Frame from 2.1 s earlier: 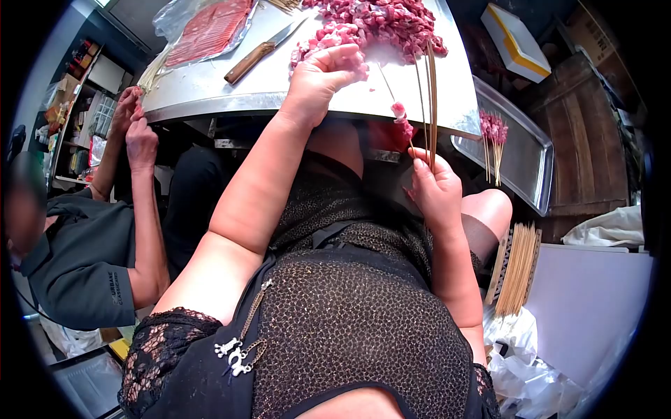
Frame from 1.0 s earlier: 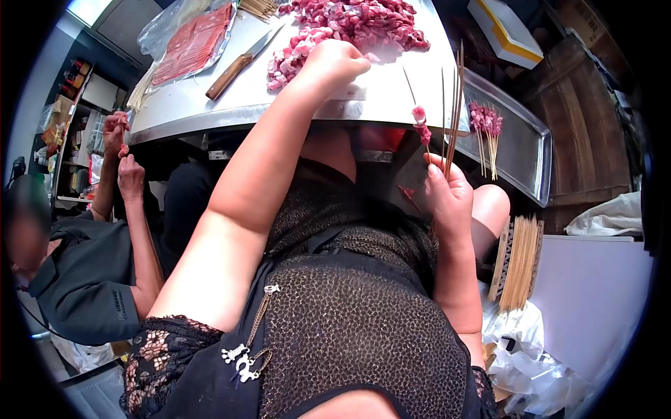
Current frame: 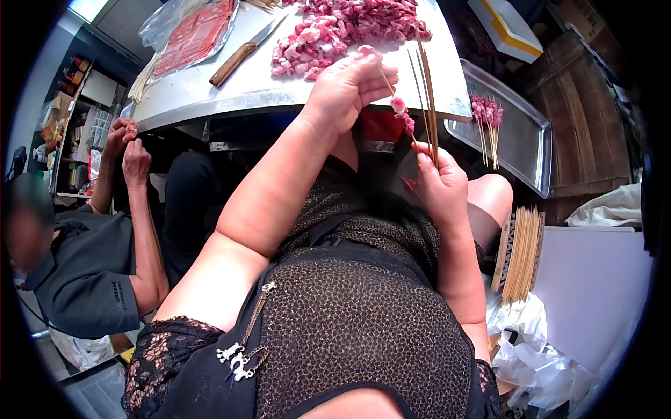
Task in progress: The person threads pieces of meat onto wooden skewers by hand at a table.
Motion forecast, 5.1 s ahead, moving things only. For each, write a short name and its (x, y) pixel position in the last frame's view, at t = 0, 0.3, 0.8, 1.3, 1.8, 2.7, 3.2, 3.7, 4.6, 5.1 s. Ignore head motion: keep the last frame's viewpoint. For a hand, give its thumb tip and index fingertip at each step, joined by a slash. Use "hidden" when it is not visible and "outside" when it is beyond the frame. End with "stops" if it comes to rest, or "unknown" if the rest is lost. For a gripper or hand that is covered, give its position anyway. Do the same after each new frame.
wooden skewer: (409, 126) (408, 126) (428, 129) (434, 124) (412, 130) (415, 138) (418, 136) (412, 137) (402, 131) (388, 140)
bunch of bare wooden skewers: (431, 115) (426, 115) (450, 120) (458, 116) (434, 117) (440, 120) (442, 121) (443, 128) (433, 126) (414, 137)
piece of raw meat: (368, 52) (369, 50) (417, 109) (425, 104) (399, 110) (401, 116) (403, 115) (398, 114) (391, 107) (414, 88)
piece of raw meat: hidden hidden hidden hidden (370, 50) (369, 56) (374, 63) (372, 62) (378, 76) (402, 62)
left hand: (370, 57)/(384, 60) (363, 54)/(375, 52) (345, 58)/(348, 43) (363, 38)/(359, 34) (371, 50)/(384, 55) (367, 56)/(378, 55) (371, 65)/(386, 67) (372, 66)/(386, 67) (373, 72)/(386, 73) (376, 65)/(390, 74)
right hand: (420, 157)/(414, 146) (419, 156)/(418, 142) (435, 160)/(432, 147) (442, 156)/(440, 144) (422, 159)/(417, 146) (427, 168)/(422, 155) (429, 163)/(424, 152) (423, 165)/(415, 154) (412, 158)/(403, 148) (398, 170)/(390, 160)

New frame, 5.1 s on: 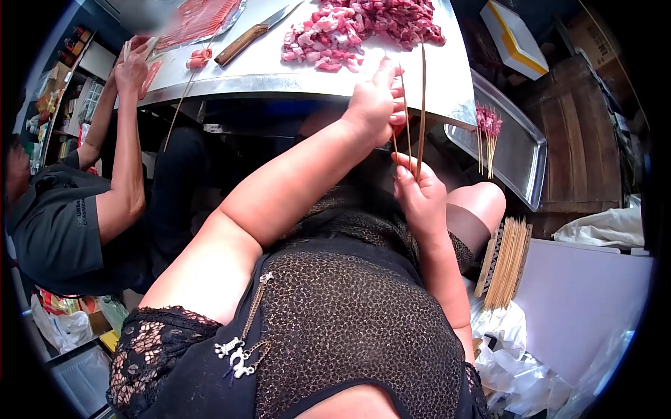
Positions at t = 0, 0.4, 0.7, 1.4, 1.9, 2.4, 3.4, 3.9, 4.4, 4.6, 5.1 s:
wooden skewer: (394, 138) (452, 104) (460, 106) stops
bunch of bare wooden skewers: (420, 138) (479, 113) (502, 99) (432, 139) (433, 140) (437, 133) (440, 134) (441, 134) (436, 134) (438, 134) (429, 130)
piece of raw meat: (426, 90) (445, 78) (451, 84) stops
piece of raw meat: (416, 63) (439, 56) (441, 61) stops
left hand: (392, 62)/(405, 73) (388, 52)/(389, 50) (330, 71)/(321, 68) (373, 46)/(374, 41) (371, 50)/(368, 45) unknown
right hand: (401, 169)/(394, 158) (457, 140)/(451, 130) (495, 129)/(493, 125) (416, 155)/(411, 144) stops

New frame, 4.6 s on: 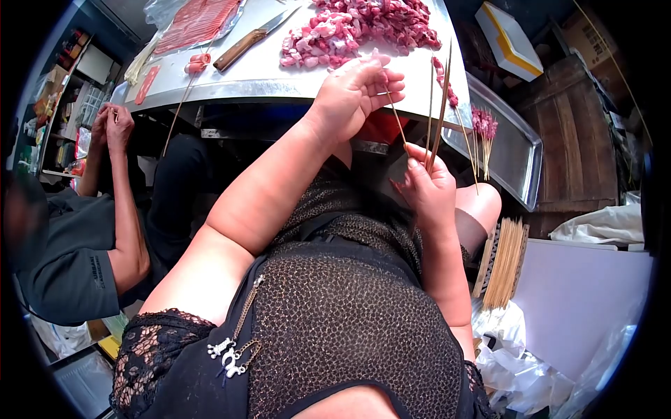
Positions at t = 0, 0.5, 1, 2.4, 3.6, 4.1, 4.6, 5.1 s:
wooden skewer: (403, 132) (395, 131) (396, 133) (411, 116) (405, 125) (400, 126) stops
bunch of bare wooden skewers: (436, 138) (427, 135) (438, 133) (444, 118) (435, 128) (428, 126) stops
piece of raw meat: (379, 61) (375, 71) (383, 78) (409, 108) (402, 119) (397, 120) stops
piece of raw meat: hidden hidden hidden (366, 31) (378, 51) (372, 53) (369, 50) (371, 56)
left hand: (373, 60)/(389, 63) (370, 67)/(386, 70) (376, 71)/(390, 74) (363, 29)/(370, 32) (366, 42)/(382, 50) (365, 53)/(385, 59) (366, 49)/(384, 53) (371, 57)/(383, 58)
right hand: (410, 161)/(405, 146) (401, 161)/(397, 146) (401, 158)/(397, 144) (417, 133)/(413, 119) (412, 146)/(408, 131) (406, 147)/(402, 133) stops

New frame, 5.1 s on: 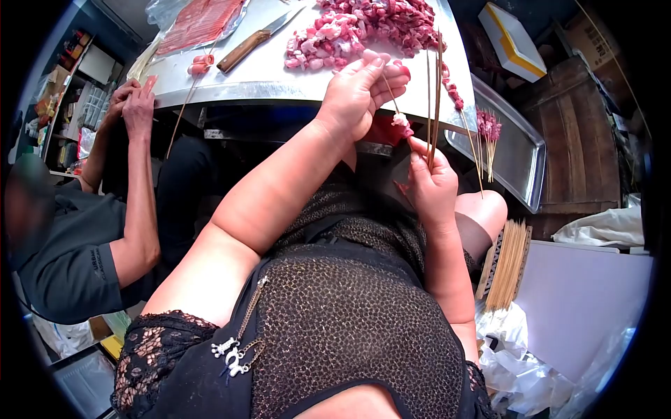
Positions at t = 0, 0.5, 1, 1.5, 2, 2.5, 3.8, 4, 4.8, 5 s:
wooden skewer: (408, 133) (407, 131) (412, 132) (403, 131) (386, 118) (385, 99) (415, 108) (413, 110) (404, 121) (404, 120)
bunch of bare wooden skewers: (435, 132) (440, 132) (441, 130) (441, 131) (418, 119) (419, 101) (445, 113) (442, 112) (431, 109) (430, 109)
piece of raw meat: (403, 126) (404, 124) (407, 124) (399, 124) (382, 112) (381, 86) (414, 101) (411, 104) (400, 116) (401, 114)
piece of raw meat: (377, 59) (386, 57) (390, 62) (391, 55) (366, 55) hidden (408, 85) (404, 87) (391, 100) (392, 98)
left hand: (377, 60)/(389, 61) (385, 59)/(397, 59) (376, 54)/(390, 57) (378, 53)/(398, 57) (358, 48)/(373, 53) (377, 52)/(389, 58) (367, 33)/(378, 36) (376, 35)/(377, 34) (379, 37)/(379, 25) (384, 40)/(383, 28)
right hand: (414, 156)/(409, 141) (415, 152)/(409, 136) (420, 153)/(415, 138) (410, 154)/(403, 138) (394, 138)/(387, 123) (396, 113)/(387, 101) (422, 128)/(417, 115) (420, 131)/(415, 117) (416, 140)/(409, 127) (415, 140)/(410, 125)

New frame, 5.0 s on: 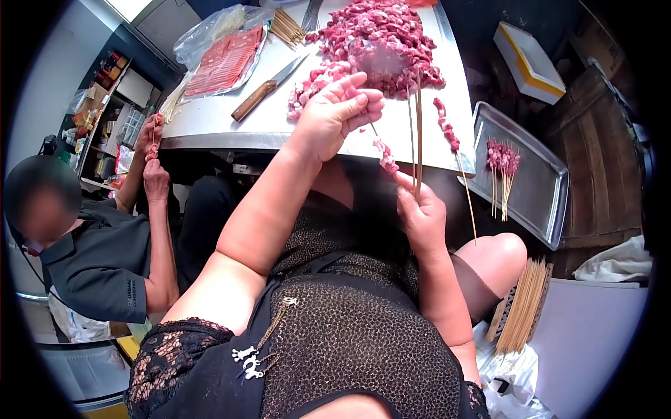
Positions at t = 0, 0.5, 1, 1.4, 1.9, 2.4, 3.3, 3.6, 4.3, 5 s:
wooden skewer: (392, 170) (394, 169) (398, 174) (389, 180) (448, 147) (442, 154) stops
wooden skewer: hidden hidden hidden hidden hidden hidden (384, 187) (384, 186) (399, 188) (396, 179)
bunch of bare wooden skewers: (417, 157) (422, 160) (427, 166) (400, 178) (471, 153) (415, 167) (408, 187) (409, 186) (427, 183) (421, 171)
piece of raw meat: (389, 164) (391, 164) (397, 169) (418, 156) (446, 139) (440, 141) stops
piece of raw meat: (382, 148) (383, 148) (388, 153) (408, 141) (435, 125) (425, 125) (425, 125) (425, 125) hidden hidden
piece of raw meat: (359, 98) (362, 104) (379, 120) (371, 112) (431, 108) stops
piece of raw meat: hidden hidden hidden hidden hidden (358, 80) (348, 106) (353, 110) (366, 115) (362, 112)
left hand: (361, 94)/(365, 79) (349, 89)/(366, 90) (367, 116)/(384, 120) (361, 112)/(377, 117) (372, 87)/(378, 77) (351, 83)/(353, 82) (348, 107)/(365, 107) (353, 111)/(367, 110) (368, 116)/(382, 116) (370, 121)/(383, 119)
right hand: (400, 190)/(397, 175) (400, 193)/(396, 177) (400, 197)/(396, 182) (393, 211)/(391, 193) (446, 190)/(446, 175) (412, 190)/(404, 201) (387, 220)/(390, 219) (388, 215)/(392, 216) (402, 215)/(402, 205) (400, 203)/(399, 192)

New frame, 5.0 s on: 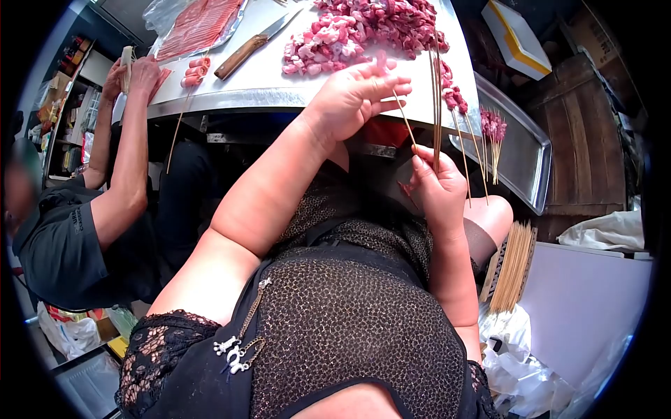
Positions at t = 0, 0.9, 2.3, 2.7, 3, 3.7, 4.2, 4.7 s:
wooden skewer: (411, 135) (399, 136) (394, 118) (398, 122) (401, 134) (402, 142) (400, 141) (418, 120)
bunch of bare wooden skewers: (437, 128) (426, 131) (422, 115) (426, 117) (428, 132) (425, 130) (425, 132) (445, 120)
piece of raw meat: (381, 63) (372, 61) (384, 87) (393, 108) (397, 120) (397, 130) (397, 130) (415, 108)
piece of raw meat: hidden hidden hidden hidden (360, 54) (369, 61) (379, 79) (408, 88)
left hand: (392, 72)/(401, 72) (370, 64)/(386, 65) (379, 84)/(397, 88) (319, 73)/(311, 69) (352, 50)/(360, 52) (366, 60)/(378, 62) (379, 76)/(393, 80) (396, 77)/(391, 80)
right hand: (416, 160)/(413, 149) (403, 161)/(400, 150) (400, 132)/(392, 123) (404, 139)/(397, 131) (407, 151)/(401, 142) (406, 160)/(400, 150) (404, 158)/(398, 148) (420, 137)/(415, 127)

